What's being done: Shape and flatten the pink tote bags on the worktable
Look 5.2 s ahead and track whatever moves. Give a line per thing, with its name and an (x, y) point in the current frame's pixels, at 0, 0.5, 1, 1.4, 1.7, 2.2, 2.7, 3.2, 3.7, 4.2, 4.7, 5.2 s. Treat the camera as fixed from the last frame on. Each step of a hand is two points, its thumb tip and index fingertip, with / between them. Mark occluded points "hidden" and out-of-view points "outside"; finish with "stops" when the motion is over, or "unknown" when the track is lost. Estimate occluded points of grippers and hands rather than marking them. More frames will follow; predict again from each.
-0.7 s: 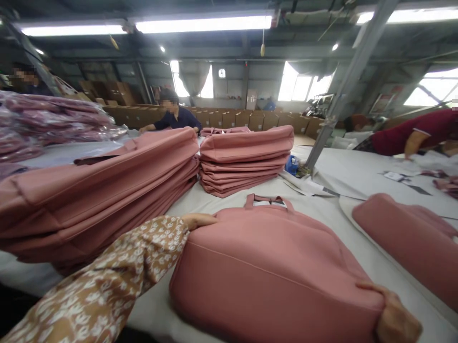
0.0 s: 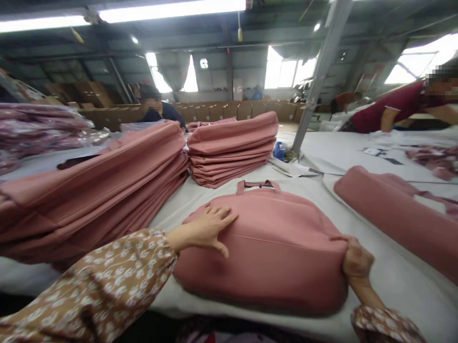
pink tote bag: (261, 250) (256, 251) (264, 259) (268, 260) (265, 253) (269, 254) (264, 235) (267, 242) (265, 234) (252, 227) (252, 235) (246, 237)
left hand: (227, 252)/(236, 214) (219, 245)/(215, 243) (219, 250)/(211, 249) (209, 228)/(210, 231) (203, 236)/(205, 239) (211, 242)/(226, 235) (220, 271)/(224, 263) (240, 264)/(245, 253) (229, 233)/(228, 234) (232, 255)/(230, 258) (227, 255)/(225, 259) (257, 255)/(268, 227)

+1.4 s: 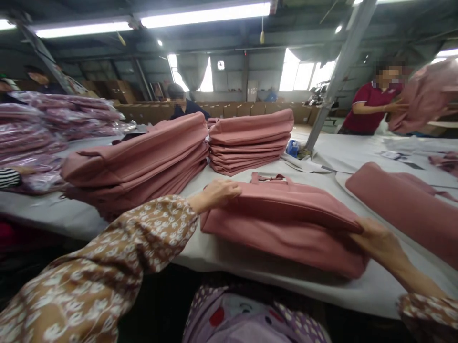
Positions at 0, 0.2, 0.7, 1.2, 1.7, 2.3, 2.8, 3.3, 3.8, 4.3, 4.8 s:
pink tote bag: (283, 224) (280, 223) (284, 217) (278, 210) (282, 213) (280, 207) (269, 201) (268, 209) (263, 209) (262, 211) (258, 214)
left hand: (233, 196)/(234, 199) (227, 204)/(228, 207) (233, 209)/(246, 205) (239, 235)/(242, 230) (259, 226)/(262, 220) (248, 205)/(247, 206) (250, 222)/(249, 225) (246, 223)/(244, 226) (272, 224)/(284, 201) (256, 228)/(256, 234) (267, 230)/(277, 224)

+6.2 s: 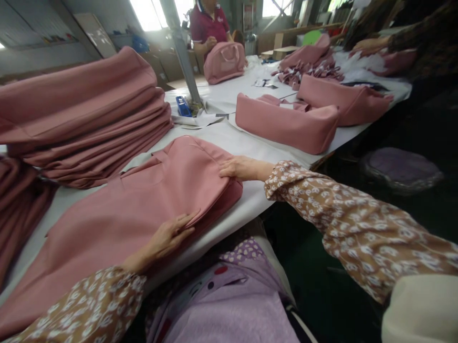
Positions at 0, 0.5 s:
right hand: (227, 176)/(225, 181) (242, 196)/(230, 190)

